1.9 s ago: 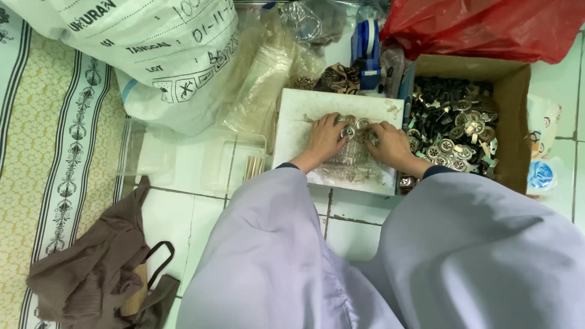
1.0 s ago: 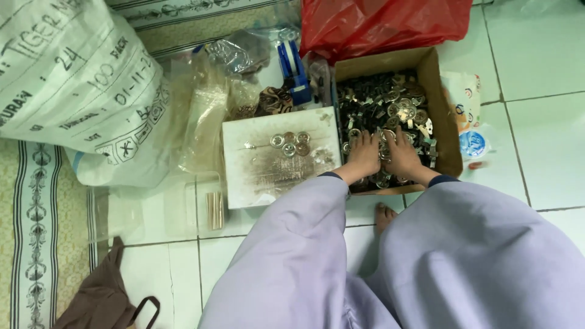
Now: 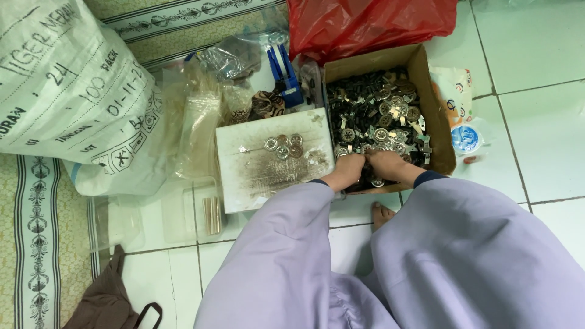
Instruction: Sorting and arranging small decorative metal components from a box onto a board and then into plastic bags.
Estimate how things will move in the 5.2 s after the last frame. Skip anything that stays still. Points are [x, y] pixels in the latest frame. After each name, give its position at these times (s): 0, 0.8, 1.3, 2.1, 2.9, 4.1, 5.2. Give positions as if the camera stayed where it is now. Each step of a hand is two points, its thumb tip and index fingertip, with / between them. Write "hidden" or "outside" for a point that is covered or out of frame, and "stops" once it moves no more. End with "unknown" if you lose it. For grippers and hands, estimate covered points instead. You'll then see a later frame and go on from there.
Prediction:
round silver metal ornament: hidden [367, 134] [364, 131] [292, 153] hidden hidden [278, 156]
left hand: [356, 166]/[356, 168] [365, 133]/[363, 132] [362, 130]/[362, 131] [291, 153]/[289, 155] [293, 160]/[293, 142] [316, 142]/[315, 123] [360, 173]/[368, 153]
right hand: [378, 165]/[369, 158] [372, 136]/[370, 134] [367, 126]/[365, 127] [309, 151]/[303, 142] [310, 167]/[301, 155] [359, 135]/[352, 116] [387, 169]/[381, 149]

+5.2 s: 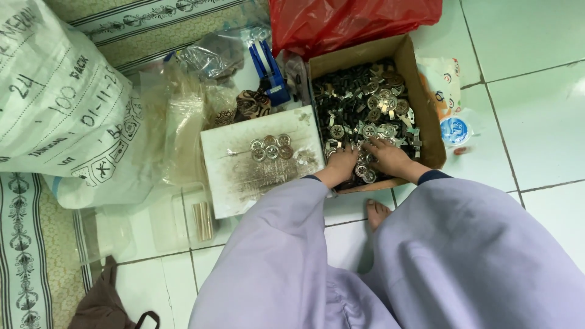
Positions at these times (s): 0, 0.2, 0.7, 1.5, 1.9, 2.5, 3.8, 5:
round silver metal ornament: hidden hidden hidden [361, 138] [359, 142] [337, 141] [275, 166] [285, 165]
left hand: [346, 169]/[354, 148] [348, 162]/[351, 155] [353, 141]/[352, 132] [356, 137]/[352, 134] [358, 139]/[356, 136] [339, 137]/[336, 132] [289, 168]/[281, 148] [339, 153]/[335, 129]
right hand: [372, 164]/[365, 144] [376, 163]/[372, 141] [376, 143]/[374, 139] [374, 135]/[372, 131] [366, 140]/[365, 137] [347, 136]/[344, 139] [302, 155]/[309, 149] [348, 121]/[353, 108]

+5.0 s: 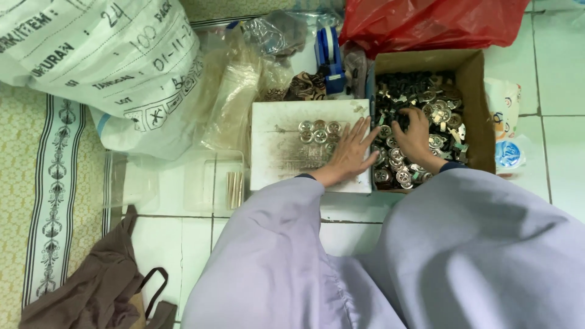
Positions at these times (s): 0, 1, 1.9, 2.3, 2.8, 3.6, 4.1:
round silver metal ornament: hidden hidden [402, 146] [399, 143] [387, 137] [349, 145] [321, 146]
left hand: [378, 151]/[379, 126] [374, 171]/[385, 157] [393, 147]/[391, 145] [398, 148]/[395, 139] [382, 139]/[382, 130] [349, 146]/[344, 137] [320, 144]/[316, 139]
right hand: [394, 121]/[401, 110] [411, 162]/[399, 145] [405, 147]/[399, 142] [403, 143]/[398, 140] [390, 134]/[384, 132] [367, 126]/[363, 124] [361, 129]/[358, 128]

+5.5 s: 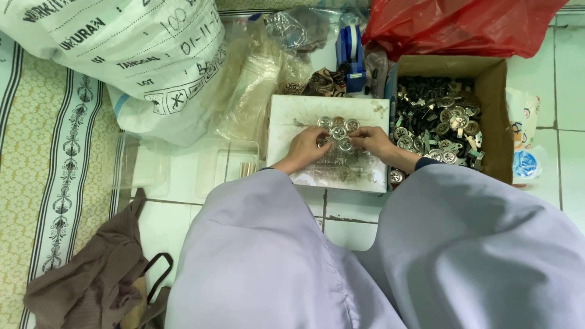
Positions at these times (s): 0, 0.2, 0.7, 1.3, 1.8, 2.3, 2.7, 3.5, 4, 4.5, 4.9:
round silver metal ornament: [324, 141] [341, 140] [338, 149] [338, 146] [327, 150] stops
left hand: [331, 144]/[327, 135] [341, 146]/[339, 140] [334, 151]/[333, 150] [329, 149]/[326, 131] [324, 152]/[325, 137] [384, 146]/[397, 128] [396, 168]/[408, 143] [390, 166]/[394, 152] [392, 161]/[393, 158] [400, 159]/[397, 155] [407, 147]/[402, 147]
right hand: [350, 142]/[349, 137] [348, 139]/[348, 135] [344, 150]/[343, 148] [344, 145]/[347, 147] [345, 142]/[348, 135] [424, 138]/[429, 130] [419, 165]/[427, 135] [407, 173]/[401, 151] [400, 170]/[401, 156] [416, 155]/[413, 154] [420, 148]/[417, 147]

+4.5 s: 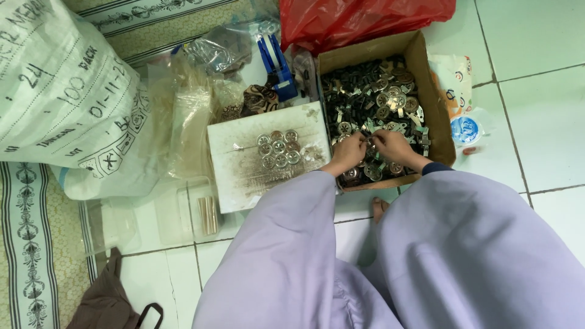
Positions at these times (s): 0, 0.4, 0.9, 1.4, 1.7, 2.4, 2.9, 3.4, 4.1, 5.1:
round silver metal ornament: [368, 140] [370, 134] [376, 133] [372, 130] [372, 132] [327, 153] [263, 159] [265, 158] hidden hidden
left hand: [365, 146]/[362, 142] [366, 133]/[363, 133] [375, 132]/[368, 134] [371, 130]/[366, 130] [371, 131]/[370, 133] [324, 153]/[323, 154] [261, 159]/[259, 159] [262, 160]/[259, 160] [206, 159]/[202, 155] [191, 164]/[183, 151]
right hand: [375, 139]/[373, 139] [377, 131]/[376, 130] [370, 138]/[374, 125] [378, 131]/[375, 131] [378, 132]/[380, 140] [332, 155]/[331, 155] [301, 136]/[301, 130] [293, 146]/[291, 139] [228, 158]/[225, 149] [186, 154]/[187, 150]

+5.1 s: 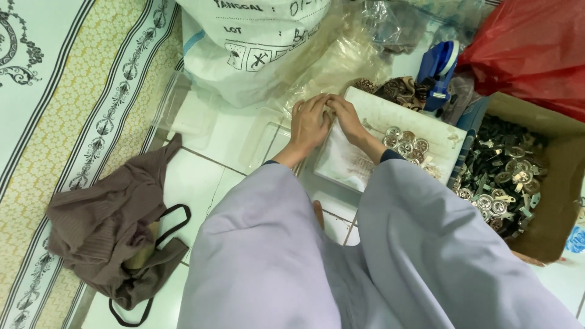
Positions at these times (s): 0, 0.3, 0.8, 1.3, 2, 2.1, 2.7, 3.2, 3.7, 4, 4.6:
round silver metal ornament: hidden hidden hidden hidden hidden hidden hidden [377, 160] [375, 158] [376, 159] [410, 174]
small clear plastic bag: [327, 110] [368, 125] [418, 184] [413, 175] [396, 157] [392, 153] [372, 142] [335, 110] [374, 152] [372, 148] [402, 172]
left hand: [326, 113]/[329, 96] [366, 137]/[367, 100] [425, 172]/[432, 134] [394, 168]/[388, 162] [394, 137]/[395, 133] [393, 133]/[384, 127] [387, 167]/[385, 153] [332, 122]/[331, 116] [376, 159]/[376, 147] [375, 160]/[367, 156] [391, 176]/[386, 168]
right hand: [328, 100]/[322, 95] [386, 126]/[368, 111] [425, 170]/[411, 173] [454, 157]/[444, 159] [416, 174]/[408, 161] [407, 170]/[399, 171] [392, 157]/[389, 165] [380, 166]/[383, 153] [376, 166]/[382, 153] [378, 167]/[380, 156] [413, 176]/[414, 178]

